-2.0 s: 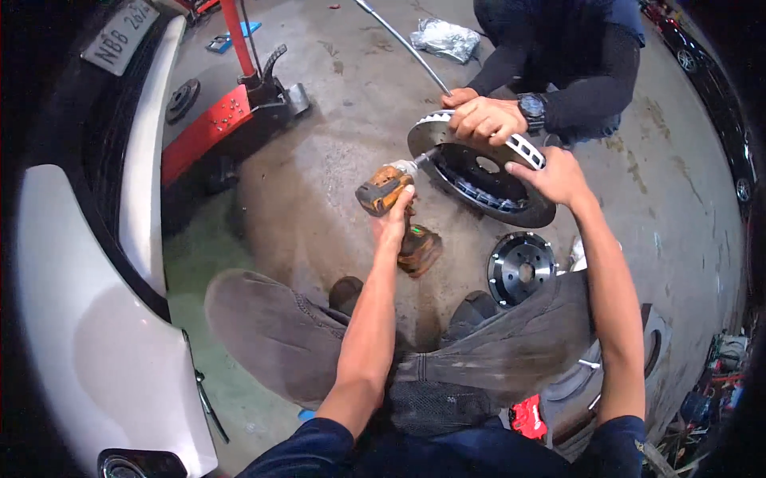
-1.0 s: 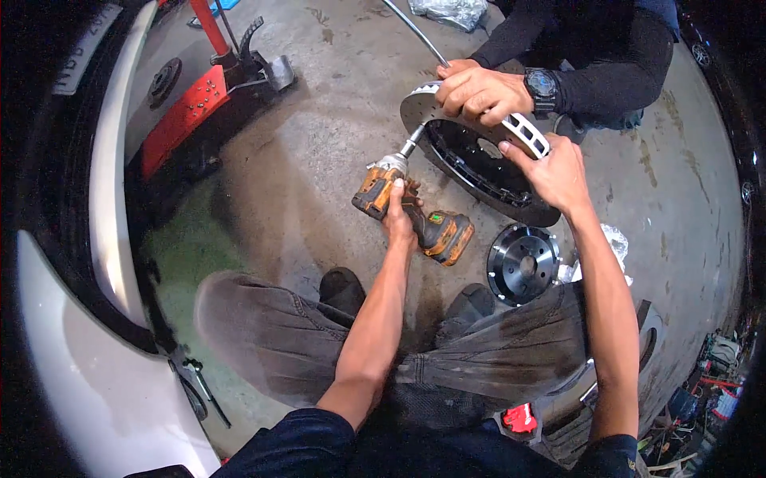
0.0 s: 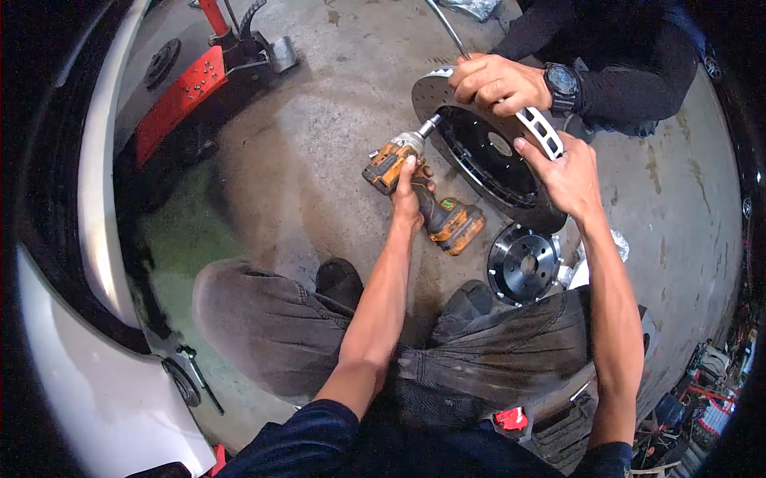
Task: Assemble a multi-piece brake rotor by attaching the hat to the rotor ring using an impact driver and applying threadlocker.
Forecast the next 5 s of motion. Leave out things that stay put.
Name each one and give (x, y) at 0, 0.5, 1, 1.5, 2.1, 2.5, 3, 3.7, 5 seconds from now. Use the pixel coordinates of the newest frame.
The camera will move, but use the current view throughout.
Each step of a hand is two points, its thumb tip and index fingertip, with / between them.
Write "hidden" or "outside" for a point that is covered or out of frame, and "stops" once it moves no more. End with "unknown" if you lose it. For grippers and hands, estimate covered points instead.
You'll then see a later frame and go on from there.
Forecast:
orange cordless impact driver: (396, 172) (395, 174) (377, 185) (443, 206) (385, 191) (412, 190) (410, 162) (387, 151) (411, 128)
vented brake rotor with black hat: (491, 148) (490, 150) (502, 153) (518, 162) (520, 163) (515, 154) (492, 118) (473, 116) (486, 123)
left hand: (412, 159)/(419, 162) (410, 159)/(416, 158) (384, 184)/(399, 168) (448, 266)/(458, 199) (398, 184)/(406, 176) (430, 183)/(434, 182) (430, 154)/(432, 153) (406, 143)/(409, 137) (444, 133)/(430, 115)
right hand: (522, 144)/(542, 154) (522, 147)/(542, 155) (520, 141)/(549, 136) (536, 180)/(514, 207) (559, 171)/(594, 164) (541, 133)/(582, 147) (537, 138)/(569, 159) (527, 162)/(542, 161) (538, 153)/(541, 135)

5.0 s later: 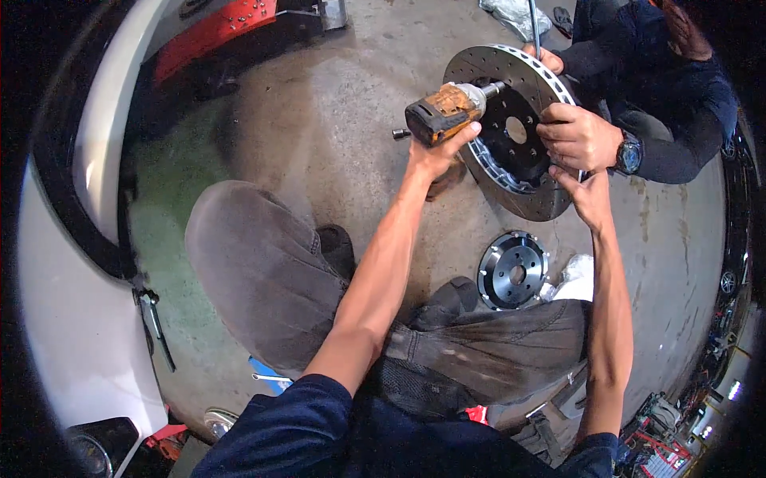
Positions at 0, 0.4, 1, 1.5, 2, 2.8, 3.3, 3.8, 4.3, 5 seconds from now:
orange cordless impact driver: (445, 116) (435, 118) (402, 136) (466, 174) (420, 140) (441, 133) (438, 134) (434, 135) (422, 143) (434, 162)
vented brake rotor with black hat: (512, 131) (507, 132) (512, 138) (539, 162) (521, 161) (522, 159) (524, 161) (521, 158) (527, 163) (534, 175)
left hand: (476, 128)/(464, 109) (464, 128)/(455, 113) (409, 147)/(433, 128) (464, 228)/(477, 169) (448, 146)/(443, 139) (470, 153)/(460, 128) (468, 145)/(461, 130) (462, 142)/(455, 138) (439, 145)/(441, 141) (442, 173)/(457, 156)
right hand: (553, 169)/(559, 154) (551, 167)/(557, 157) (566, 177)/(573, 194) (532, 211)/(522, 239) (563, 182)/(593, 194) (556, 167)/(585, 177) (561, 166)/(584, 175) (561, 162)/(585, 174) (558, 169)/(581, 183) (578, 167)/(593, 188)

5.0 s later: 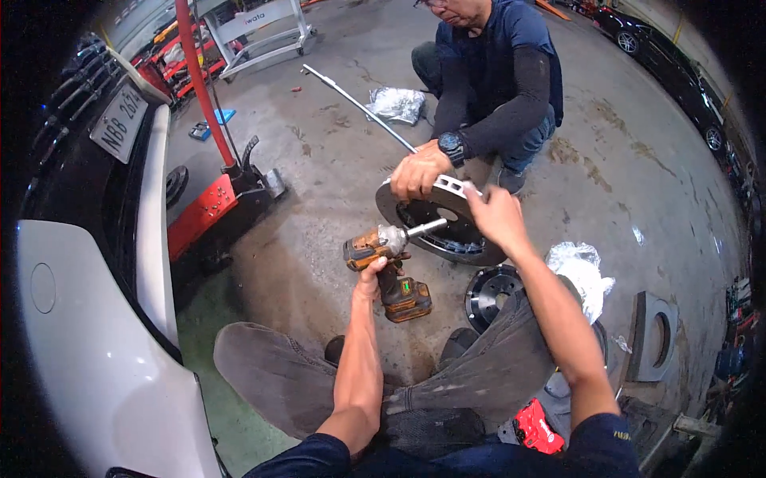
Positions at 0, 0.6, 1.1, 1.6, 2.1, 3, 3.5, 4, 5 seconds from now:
orange cordless impact driver: (377, 253) (357, 237) (378, 250) (385, 263) (404, 258) (392, 255) (385, 256) (419, 254) (391, 264)
vented brake rotor with black hat: (443, 220) (458, 219) (456, 221) (456, 221) (452, 222) (453, 222) (458, 221) (469, 223) (460, 221)
left hand: (382, 258)/(393, 241) (374, 253)/(371, 234) (395, 256)/(390, 246) (396, 253)/(401, 249) (418, 251)/(415, 244) (411, 246)/(410, 245) (396, 266)/(405, 244) (425, 293)/(425, 248) (402, 253)/(404, 252)
right hand: (462, 192)/(493, 195) (495, 216)/(522, 225) (484, 211)/(515, 204) (469, 207)/(506, 204) (467, 205)/(498, 202) (462, 202)/(495, 199) (482, 197)/(506, 193) (481, 241)/(480, 265) (479, 206)/(517, 205)

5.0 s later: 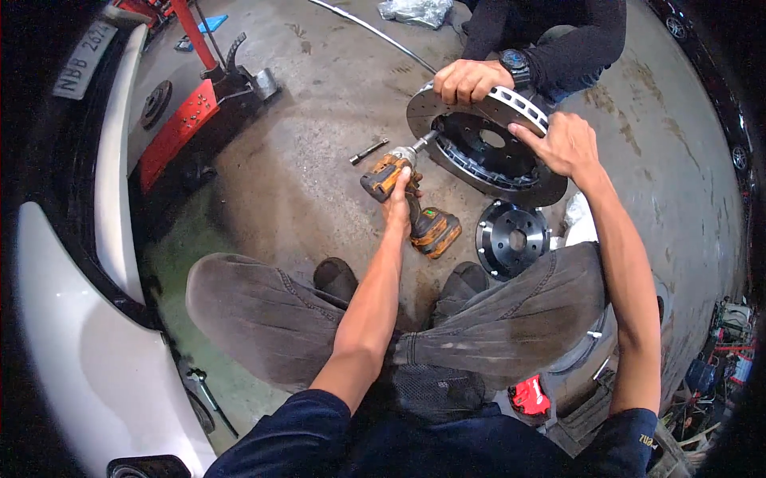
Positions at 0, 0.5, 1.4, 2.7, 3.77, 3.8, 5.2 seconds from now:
orange cordless impact driver: (393, 182) (409, 184) (401, 184) (380, 150) (441, 189) (435, 189) (409, 200)
vented brake rotor with black hat: (487, 142) (483, 145) (483, 143) (516, 151) (516, 151) (516, 151) (492, 147)
left hand: (408, 169)/(409, 169) (419, 168)/(426, 170) (404, 169)/(418, 169) (379, 168)/(408, 135) (454, 244)/(458, 181) (449, 245)/(453, 181) (408, 185)/(425, 190)
right hand: (514, 129)/(556, 139) (505, 130)/(547, 138) (504, 125)/(543, 133) (526, 149)/(529, 177) (481, 217)/(485, 239) (482, 218)/(486, 240) (510, 134)/(553, 137)

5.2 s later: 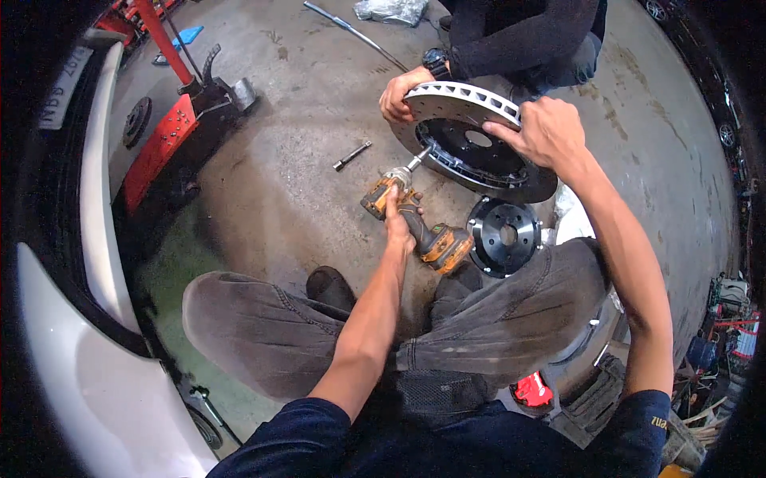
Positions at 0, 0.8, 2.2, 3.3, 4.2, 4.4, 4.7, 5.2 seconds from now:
orange cordless impact driver: (395, 201) (408, 204) (410, 202) (348, 164) (386, 189) (391, 203) (403, 200) (428, 207)
vented brake rotor with black hat: (474, 141) (460, 133) (457, 137) (467, 127) (480, 139) (475, 141) (473, 142) (466, 140)
left hand: (392, 186)/(410, 189) (407, 186)/(426, 190) (405, 183)/(428, 191) (355, 212)/(368, 145) (399, 183)/(402, 183) (399, 188)/(406, 194) (404, 184)/(419, 192) (424, 193)/(445, 200)
right hand: (491, 127)/(537, 127) (484, 120)/(520, 117) (476, 117)/(513, 114) (452, 177)/(426, 202) (514, 124)/(556, 125) (495, 119)/(541, 128) (482, 111)/(529, 119) (482, 114)/(532, 122)

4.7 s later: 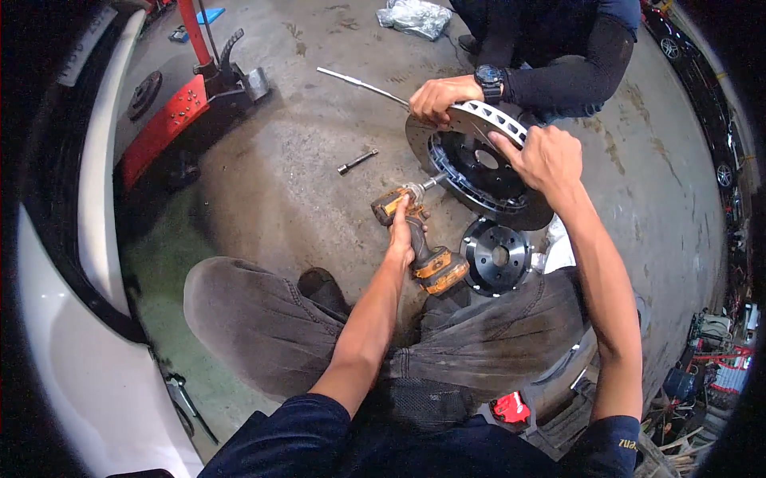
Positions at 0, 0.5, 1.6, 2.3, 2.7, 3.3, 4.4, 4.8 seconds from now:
orange cordless impact driver: (402, 212) (425, 221) (430, 226) (429, 228) (412, 225) (402, 176) (337, 182) (365, 209)
handful of small silver nuts: hidden hidden hidden hidden hidden (527, 234) (473, 247) (445, 269)
left hand: (405, 196)/(418, 205) (423, 207)/(442, 216) (429, 210)/(447, 217) (424, 209)/(450, 215) (404, 209)/(428, 214) (393, 197)/(428, 167) (359, 182)/(342, 177) (390, 213)/(372, 204)
right hand: (495, 136)/(537, 148) (494, 138)/(539, 151) (498, 138)/(536, 145) (501, 138)/(536, 149) (498, 136)/(535, 148) (540, 185)/(513, 209) (464, 210)/(459, 232) (431, 234)/(433, 259)

